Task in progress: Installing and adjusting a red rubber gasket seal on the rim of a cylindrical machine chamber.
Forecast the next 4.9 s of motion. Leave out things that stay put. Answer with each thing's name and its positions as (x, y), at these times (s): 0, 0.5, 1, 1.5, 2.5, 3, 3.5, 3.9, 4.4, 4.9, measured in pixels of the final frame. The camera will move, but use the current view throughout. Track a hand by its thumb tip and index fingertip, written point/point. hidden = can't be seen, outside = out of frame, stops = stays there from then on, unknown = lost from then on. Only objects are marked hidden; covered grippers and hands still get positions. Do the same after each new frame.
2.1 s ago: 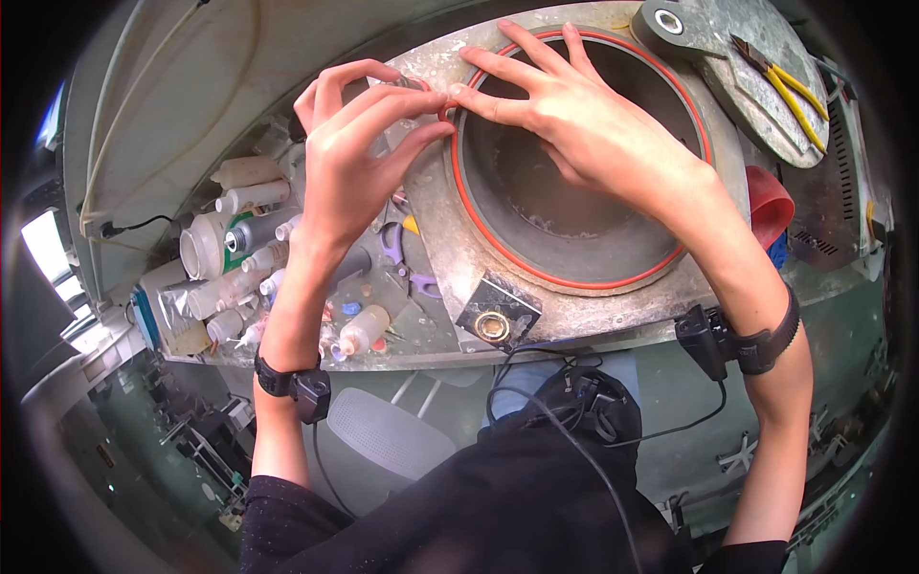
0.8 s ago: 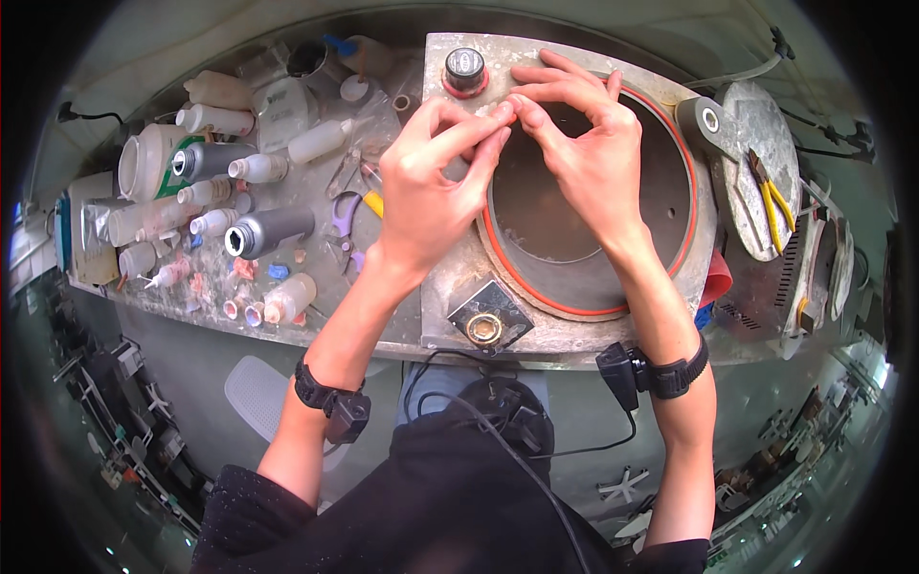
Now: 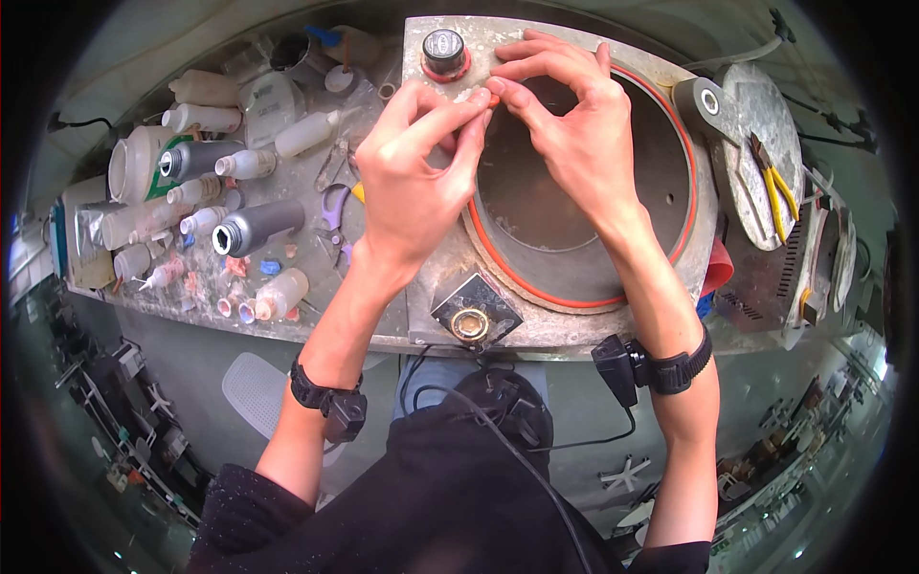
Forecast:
left hand: (483, 118)/(490, 92) (487, 112)/(483, 98) (487, 109)/(471, 95) (492, 114)/(396, 78) (478, 123)/(488, 97) (475, 112)/(466, 94) (487, 123)/(458, 116) (482, 118)/(457, 112) (490, 115)/(459, 109) (488, 106)/(462, 99)
right hand: (498, 85)/(503, 79) (498, 86)/(496, 78) (498, 77)/(503, 52) (491, 79)/(494, 52) (505, 104)/(492, 89) (509, 104)/(494, 93) (507, 95)/(498, 85) (498, 90)/(496, 77) (499, 105)/(495, 89) (512, 112)/(500, 81)

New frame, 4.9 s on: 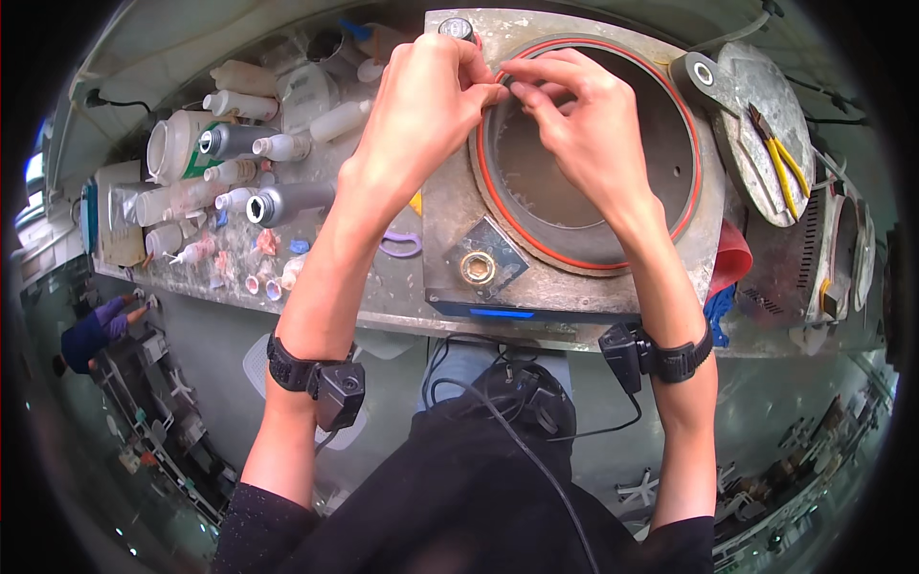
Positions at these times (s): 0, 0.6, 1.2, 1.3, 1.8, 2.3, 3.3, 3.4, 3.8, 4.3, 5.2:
left hand: (501, 87)/(478, 82) (470, 116)/(488, 90) (468, 118)/(479, 95) (473, 117)/(476, 97) (486, 114)/(476, 103) (468, 116)/(484, 92) (458, 112)/(474, 93) (459, 112)/(473, 94) (460, 115)/(466, 101) (466, 111)/(465, 102) (478, 108)/(466, 107)
right hand: (522, 91)/(510, 65) (508, 108)/(494, 83) (497, 128)/(490, 90) (489, 130)/(486, 90) (485, 130)/(482, 97) (488, 127)/(485, 90) (484, 125)/(485, 101) (484, 126)/(485, 103) (482, 125)/(486, 106) (482, 122)/(488, 108) (489, 112)/(493, 104)

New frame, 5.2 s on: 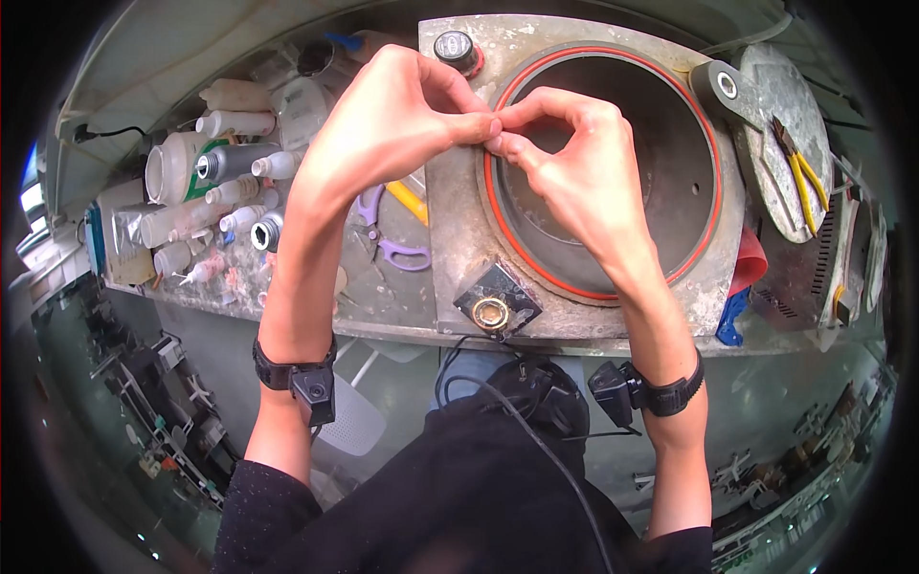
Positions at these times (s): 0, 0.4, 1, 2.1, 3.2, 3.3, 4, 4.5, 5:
left hand: (486, 128)/(472, 126) (484, 129)/(468, 124) (486, 127)/(483, 118) (486, 136)/(491, 119) (478, 153)/(500, 119) (478, 154)/(502, 120) (482, 158)/(497, 130) (486, 166)/(500, 131) (493, 162)/(496, 141)
right hand: (498, 134)/(501, 123) (494, 140)/(502, 127) (487, 149)/(496, 137) (477, 154)/(490, 148) (478, 164)/(498, 154) (478, 164)/(498, 155) (471, 169)/(493, 164) (484, 176)/(497, 164) (479, 172)/(495, 161)

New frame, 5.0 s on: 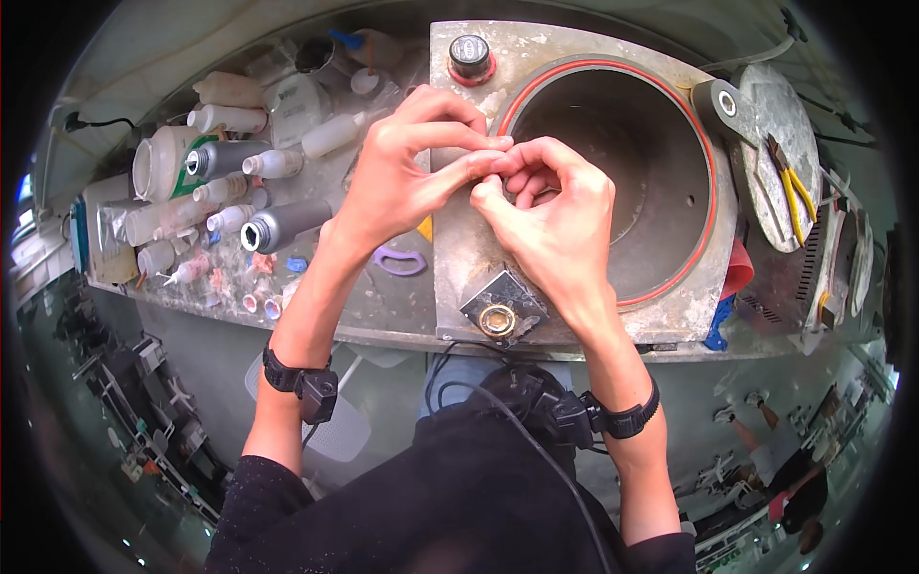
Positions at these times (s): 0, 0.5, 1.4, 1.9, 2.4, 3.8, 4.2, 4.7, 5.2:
left hand: (495, 168)/(500, 147) (494, 165)/(501, 144) (493, 165)/(489, 141) (499, 168)/(490, 143) (502, 175)/(492, 142) (495, 186)/(497, 141) stops
right hand: (482, 178)/(497, 167) (489, 179)/(502, 165) (502, 141)/(507, 142) (499, 150)/(509, 144) (492, 153)/(509, 151) (479, 144)/(510, 153) (479, 147)/(515, 153) stops

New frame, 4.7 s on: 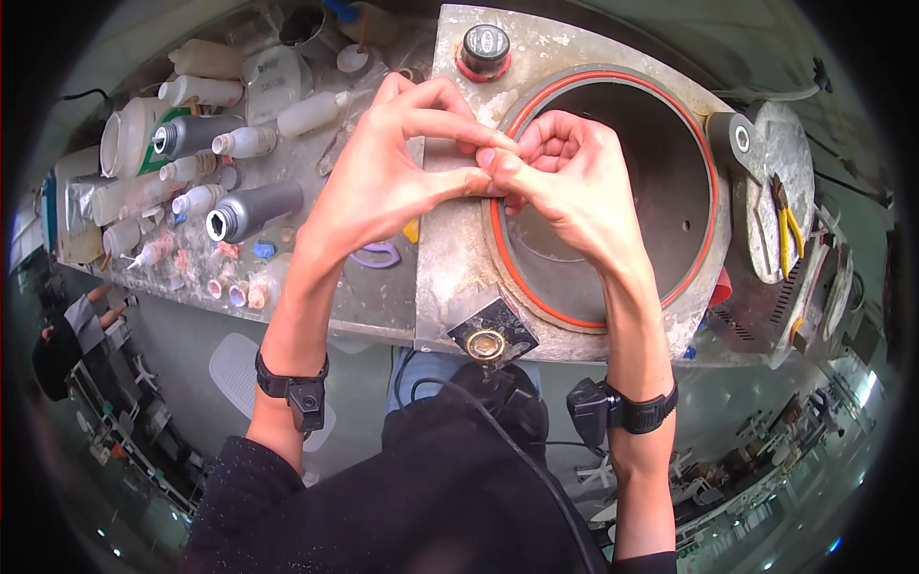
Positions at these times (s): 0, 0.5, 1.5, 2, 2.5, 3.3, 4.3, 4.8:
left hand: (488, 192)/(507, 144) (492, 193)/(510, 141) (490, 171)/(509, 123) (494, 173)/(518, 138) (488, 192)/(513, 150) (473, 228)/(484, 187) (480, 257)/(497, 219) (455, 277)/(498, 240)
right hand: (479, 150)/(516, 161) (483, 149)/(518, 160) (506, 182)/(518, 174) (505, 249)/(516, 235) (531, 297)/(544, 289) (552, 328)/(572, 319) (558, 328)/(577, 317) (517, 292)/(518, 270)

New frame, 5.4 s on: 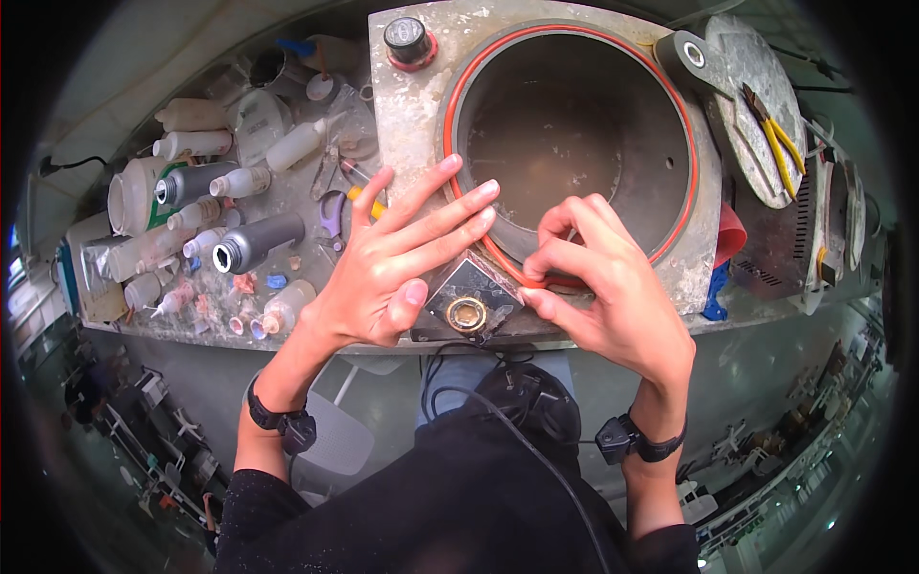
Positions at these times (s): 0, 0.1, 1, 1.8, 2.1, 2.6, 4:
left hand: (432, 279)/(482, 214) (443, 295)/(484, 216) (509, 322)/(508, 261) (489, 301)/(483, 277) (501, 318)/(499, 264) (550, 323)/(537, 264) (597, 277)/(606, 255)
right hand: (531, 296)/(540, 274) (539, 310)/(550, 287) (560, 294)/(566, 274) (552, 279)/(566, 271) (562, 281)/(573, 274) (578, 284)/(589, 271) (634, 270)/(638, 254)

